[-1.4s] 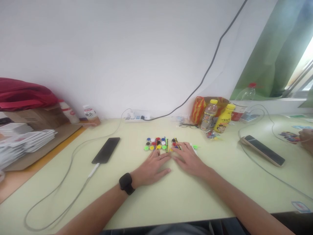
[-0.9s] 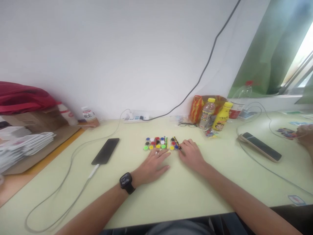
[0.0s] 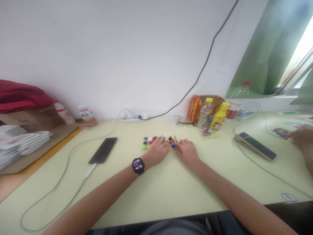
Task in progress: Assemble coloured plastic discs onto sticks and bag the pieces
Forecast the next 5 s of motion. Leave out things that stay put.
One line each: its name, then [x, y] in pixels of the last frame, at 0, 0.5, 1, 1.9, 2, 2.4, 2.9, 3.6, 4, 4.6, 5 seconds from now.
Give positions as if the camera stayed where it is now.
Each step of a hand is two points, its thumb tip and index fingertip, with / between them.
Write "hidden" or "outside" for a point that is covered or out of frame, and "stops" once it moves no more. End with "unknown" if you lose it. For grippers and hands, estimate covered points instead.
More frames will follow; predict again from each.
yellow plastic disc: [170, 149] [168, 164] stops
yellow plastic stick: [176, 142] [176, 140] [174, 142] [182, 143] [182, 143] [181, 143] [171, 157] [166, 162] stops
black plastic stick: [178, 147] [176, 145] [175, 140] [181, 145] stops
left hand: [170, 150]/[169, 150] [167, 167]/[169, 165] [169, 168]/[171, 164] [169, 167]/[171, 164] [169, 167]/[171, 164] [166, 162]/[167, 153] [165, 159]/[167, 161] [165, 164]/[169, 163] [166, 165]/[169, 163] [165, 158]/[166, 153] [162, 153]/[164, 152]
right hand: [177, 146]/[177, 149] [176, 147]/[174, 149] [178, 146]/[177, 149] [186, 137]/[186, 136] [185, 137]/[186, 136] [186, 137]/[187, 135] [175, 153]/[176, 152] [176, 163]/[172, 163] [173, 162]/[172, 163] [172, 155]/[171, 154] [179, 143]/[185, 154]

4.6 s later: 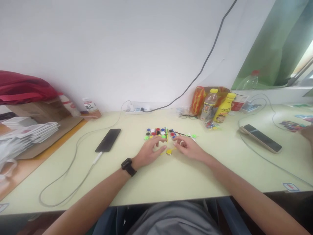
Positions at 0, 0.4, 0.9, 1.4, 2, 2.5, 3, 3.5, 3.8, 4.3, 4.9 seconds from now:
blue plastic stick: [176, 136] [176, 136] [177, 136] [178, 140] [180, 137] [167, 141] [149, 136] [149, 127] [151, 138] [151, 147] [154, 150]
left hand: [166, 147]/[167, 143] [163, 143]/[166, 142] [163, 142]/[165, 143] [162, 143]/[164, 144] [163, 144]/[165, 143] [166, 148]/[167, 140] [151, 132]/[155, 131] [148, 131]/[150, 133] [152, 140]/[153, 141] [150, 146]/[152, 147] [150, 151]/[152, 152]
right hand: [173, 145]/[172, 144] [181, 133]/[186, 145] [182, 139]/[177, 133] [180, 139]/[178, 139] [184, 135]/[183, 136] [174, 141]/[174, 143] [179, 135]/[177, 135] [181, 133]/[179, 136] [181, 133]/[179, 135] [181, 134]/[177, 135] [180, 137]/[176, 136]

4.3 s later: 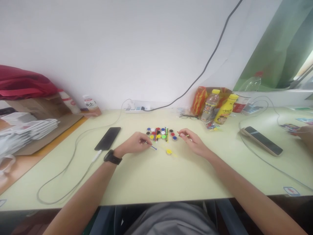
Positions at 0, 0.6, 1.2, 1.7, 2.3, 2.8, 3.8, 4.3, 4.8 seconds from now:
yellow plastic disc: [169, 152] [169, 152] [169, 152] [175, 148] [184, 144] [192, 141] stops
yellow plastic stick: [169, 151] [169, 151] [169, 151] [175, 148] [185, 145] [193, 143] stops
blue plastic disc: [175, 138] [175, 138] [175, 138] [175, 138] [175, 138] [170, 149] [170, 149] [169, 153] [170, 152]
blue plastic stick: [152, 146] [154, 149] [155, 151] [167, 151] [168, 150] [163, 147] [168, 147] [165, 152] [170, 152]
left hand: [150, 146]/[152, 147] [150, 150]/[152, 151] [151, 153]/[152, 152] [163, 153]/[165, 154] [164, 150]/[166, 152] [165, 147]/[164, 150] [166, 149]/[169, 148] [168, 155]/[171, 154] [168, 157]/[170, 156]
right hand: [182, 135]/[178, 135] [181, 137]/[177, 136] [179, 138]/[176, 140] [176, 149]/[175, 146] [181, 143]/[176, 139] [171, 149]/[171, 148] [174, 147]/[176, 146] [170, 152]/[173, 152] [172, 151]/[174, 151]

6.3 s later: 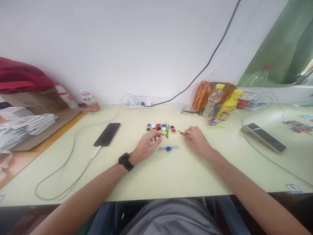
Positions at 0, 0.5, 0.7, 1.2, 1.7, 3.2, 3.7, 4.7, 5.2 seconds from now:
blue plastic disc: [168, 149] [168, 149] [168, 149] [168, 149] [168, 149] [168, 149] [169, 148] [189, 141] [189, 141]
blue plastic stick: [168, 148] [168, 148] [168, 148] [168, 148] [168, 148] [168, 148] [169, 148] [188, 140] [188, 140]
red plastic disc: [173, 131] [173, 131] [173, 131] [173, 131] [173, 131] [173, 131] [173, 131] [173, 131] [170, 154]
red plastic stick: [180, 132] [184, 129] [183, 128] [180, 131] [180, 131] [173, 143] [174, 147] [168, 150] [168, 152]
left hand: [162, 138]/[164, 136] [162, 138]/[164, 137] [162, 139]/[165, 137] [163, 139]/[165, 137] [162, 139]/[164, 137] [160, 137]/[162, 135] [160, 141]/[161, 141] [168, 151]/[168, 153] [166, 153]/[166, 155]
right hand: [186, 136]/[184, 138] [187, 133]/[187, 134] [187, 133]/[186, 133] [183, 132]/[180, 132] [183, 132]/[179, 132] [179, 140]/[175, 145] [175, 149]/[173, 149] [173, 149]/[173, 150] [169, 152]/[172, 150]

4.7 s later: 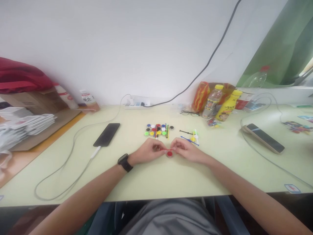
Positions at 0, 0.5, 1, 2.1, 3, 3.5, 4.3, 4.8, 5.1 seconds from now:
black plastic disc: [172, 127] [172, 127] [172, 127] [172, 127] [172, 127] [172, 127] [172, 127] [175, 139] [169, 139]
black plastic stick: [186, 132] [186, 132] [186, 132] [185, 132] [183, 126] [178, 126] [177, 128] [180, 136] [175, 137]
left hand: [168, 151]/[168, 154] [166, 154]/[166, 156] [166, 156]/[170, 154] [161, 139]/[164, 135] stops
right hand: [172, 149]/[173, 150] [169, 153]/[172, 150] [170, 148]/[172, 148] [190, 130]/[188, 131] [190, 128]/[188, 128] [187, 131]/[180, 130] [185, 132]/[179, 132] [189, 136]/[186, 139] [185, 138]/[180, 141]

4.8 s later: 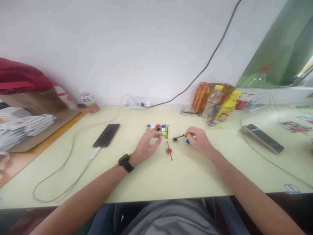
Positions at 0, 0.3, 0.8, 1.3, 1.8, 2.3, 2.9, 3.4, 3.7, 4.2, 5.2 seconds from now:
red plastic disc: [169, 151] [169, 151] [169, 151] [188, 144] [190, 142] [193, 140] stops
red plastic stick: [169, 151] [169, 151] [169, 151] [188, 143] [192, 137] stops
black plastic disc: [175, 139] [169, 139] [163, 148] [164, 149] [167, 149] stops
black plastic stick: [180, 136] [175, 138] [177, 149] [187, 152] [172, 144] [165, 148] [169, 148] stops
left hand: [162, 138]/[164, 136] [161, 139]/[164, 137] [162, 144]/[164, 144] [165, 152]/[167, 148] [168, 152]/[170, 141] [169, 153]/[169, 148] [170, 156]/[169, 153] [165, 147]/[168, 139] [159, 140]/[163, 135] [160, 139]/[163, 135] [156, 124]/[157, 122]
right hand: [190, 136]/[186, 140] [186, 138]/[180, 141] [178, 141]/[174, 144] [188, 147]/[189, 148] [179, 140]/[175, 141] [173, 147]/[171, 145] [173, 147]/[172, 148] [176, 143]/[178, 148] [182, 138]/[187, 158] [177, 136]/[176, 137] [176, 112]/[178, 111]

